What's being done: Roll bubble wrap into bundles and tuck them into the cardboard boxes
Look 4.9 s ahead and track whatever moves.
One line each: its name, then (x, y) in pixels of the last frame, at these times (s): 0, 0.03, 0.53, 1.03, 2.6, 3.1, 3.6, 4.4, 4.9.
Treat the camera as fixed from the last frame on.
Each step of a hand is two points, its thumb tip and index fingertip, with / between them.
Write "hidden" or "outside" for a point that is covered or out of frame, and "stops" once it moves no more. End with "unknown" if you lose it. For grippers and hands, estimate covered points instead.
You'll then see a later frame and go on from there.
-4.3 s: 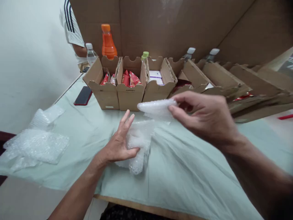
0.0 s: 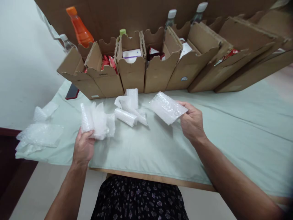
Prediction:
bunch of bubble wrap pieces: (96, 120) (96, 120) (100, 110) (66, 107) (70, 105) (65, 107) (65, 107) (55, 106) (48, 106)
left hand: (95, 128)/(93, 118) (95, 128)/(92, 118) (100, 122)/(94, 113) (59, 116)/(57, 109) (65, 91)/(64, 90) (18, 82)/(19, 84) (16, 84)/(22, 89) (74, 118)/(73, 114) (34, 114)/(41, 110)
right hand: (174, 106)/(170, 103) (173, 106)/(170, 101) (110, 125)/(106, 114) (75, 124)/(74, 107) (126, 115)/(123, 114) (126, 115)/(123, 115) (125, 115)/(122, 115) (125, 115)/(122, 115) (122, 115)/(119, 114)

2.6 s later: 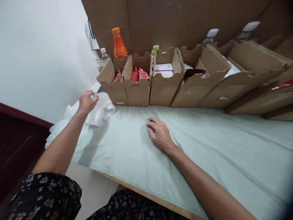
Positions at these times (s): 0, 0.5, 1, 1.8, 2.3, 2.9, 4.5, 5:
long bubble wrap sheet: hidden hidden hidden hidden (88, 114) (90, 119) (95, 116) (95, 116)
cardboard box with white carton: (282, 114) hidden hidden hidden hidden hidden outside (254, 125)
bunch of bubble wrap pieces: (100, 110) (96, 112) (96, 112) (88, 109) stops
left hand: (96, 96)/(95, 95) (67, 85)/(68, 88) (64, 87)/(67, 91) (99, 122)/(99, 118) (69, 113)/(75, 111) (60, 111)/(66, 111) (129, 150)/(134, 147) (179, 146)/(174, 122)
right hand: (149, 128)/(145, 126) (149, 127)/(145, 127) (148, 127)/(145, 127) (148, 127)/(144, 126) (145, 127)/(141, 126) (117, 132)/(113, 127) outside outside

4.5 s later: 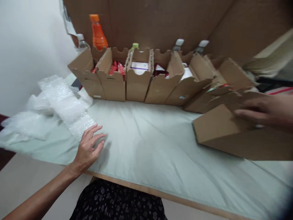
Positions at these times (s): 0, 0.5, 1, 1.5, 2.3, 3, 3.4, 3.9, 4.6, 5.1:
long bubble wrap sheet: (66, 107) (66, 107) (66, 107) (66, 107) (72, 107) (131, 145) (146, 146) (149, 150) (147, 147) (150, 160)
cardboard box with white carton: (245, 133) (193, 116) (188, 105) (188, 105) (187, 103) stops
left hand: (101, 139)/(106, 136) (144, 133)/(143, 113) (158, 120)/(156, 104) (151, 117)/(154, 105) (89, 129)/(90, 132) (108, 139)/(113, 130) (114, 138)/(121, 126) (134, 143)/(142, 134) (135, 143)/(143, 135) (127, 144)/(130, 143)
right hand: (228, 89)/(227, 94) (286, 91)/(277, 93) (199, 121)/(198, 114) (190, 130)/(190, 124) (185, 139)/(184, 138) (167, 156)/(168, 145) (184, 152)/(178, 148) (185, 155)/(181, 148) (175, 146)/(174, 148) (187, 165)/(182, 161)

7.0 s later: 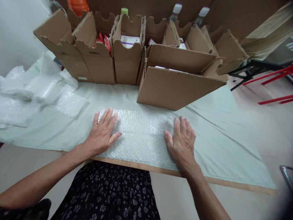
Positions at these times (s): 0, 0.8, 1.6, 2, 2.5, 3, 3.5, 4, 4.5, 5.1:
long bubble wrap sheet: (140, 136) (136, 135) (138, 130) (139, 130) (137, 128) (137, 135) (121, 131) (118, 131) (116, 115) (118, 114)
left hand: (121, 132)/(120, 115) (110, 153)/(116, 134) (99, 131)/(99, 132) (102, 125)/(100, 126) (99, 122)/(94, 114) (99, 122)/(92, 125) (115, 90)/(117, 83) (106, 144)/(118, 130) (106, 132)/(106, 119) (109, 126)/(113, 122)
right hand: (163, 130)/(172, 116) (184, 157)/(178, 147) (188, 161)/(182, 139) (175, 138)/(174, 141) (168, 130)/(174, 123) (170, 137)/(173, 137) (128, 161)/(121, 149) (128, 151)/(121, 146) (127, 131)/(128, 115) (125, 138)/(120, 132)

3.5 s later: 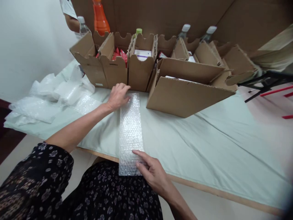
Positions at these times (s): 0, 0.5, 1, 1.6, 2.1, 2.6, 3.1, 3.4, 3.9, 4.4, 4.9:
long bubble wrap sheet: (131, 134) (130, 133) (128, 119) (129, 118) (129, 116) (132, 125) (132, 124) (132, 123) (134, 124) (132, 125) (133, 128)
left hand: (127, 96)/(130, 90) (119, 144)/(129, 132) (118, 134)/(119, 122) (120, 129)/(124, 126) (123, 139)/(125, 130) (120, 139)/(123, 138) (121, 132)/(124, 129) (124, 139)/(125, 130) (124, 128)/(124, 126) (126, 135)/(127, 126) (126, 124)/(125, 123)
right hand: (137, 163)/(130, 152) (139, 152)/(132, 148) (138, 134)/(138, 120) (136, 140)/(131, 135) (134, 136)/(129, 133) (135, 143)/(131, 139) (135, 137)/(134, 132) (135, 139)/(131, 136) (141, 134)/(140, 126) (138, 136)/(134, 131) (136, 137)/(136, 129)

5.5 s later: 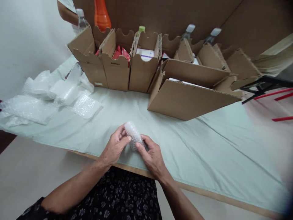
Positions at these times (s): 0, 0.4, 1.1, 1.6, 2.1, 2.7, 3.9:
long bubble wrap sheet: (134, 136) (144, 145) (188, 149) (191, 68) (171, 73) (168, 81) (168, 82)
left hand: (133, 135)/(133, 125) (140, 147)/(138, 127) (164, 97)/(177, 78) (160, 95)/(173, 86) (160, 94)/(174, 83) (160, 94)/(173, 83) (167, 101)/(164, 82)
right hand: (137, 142)/(135, 138) (141, 149)/(141, 133) (202, 147)/(199, 141) (202, 70)/(194, 66) (173, 73)/(168, 77) (173, 82)/(160, 79) (226, 110)/(230, 102)

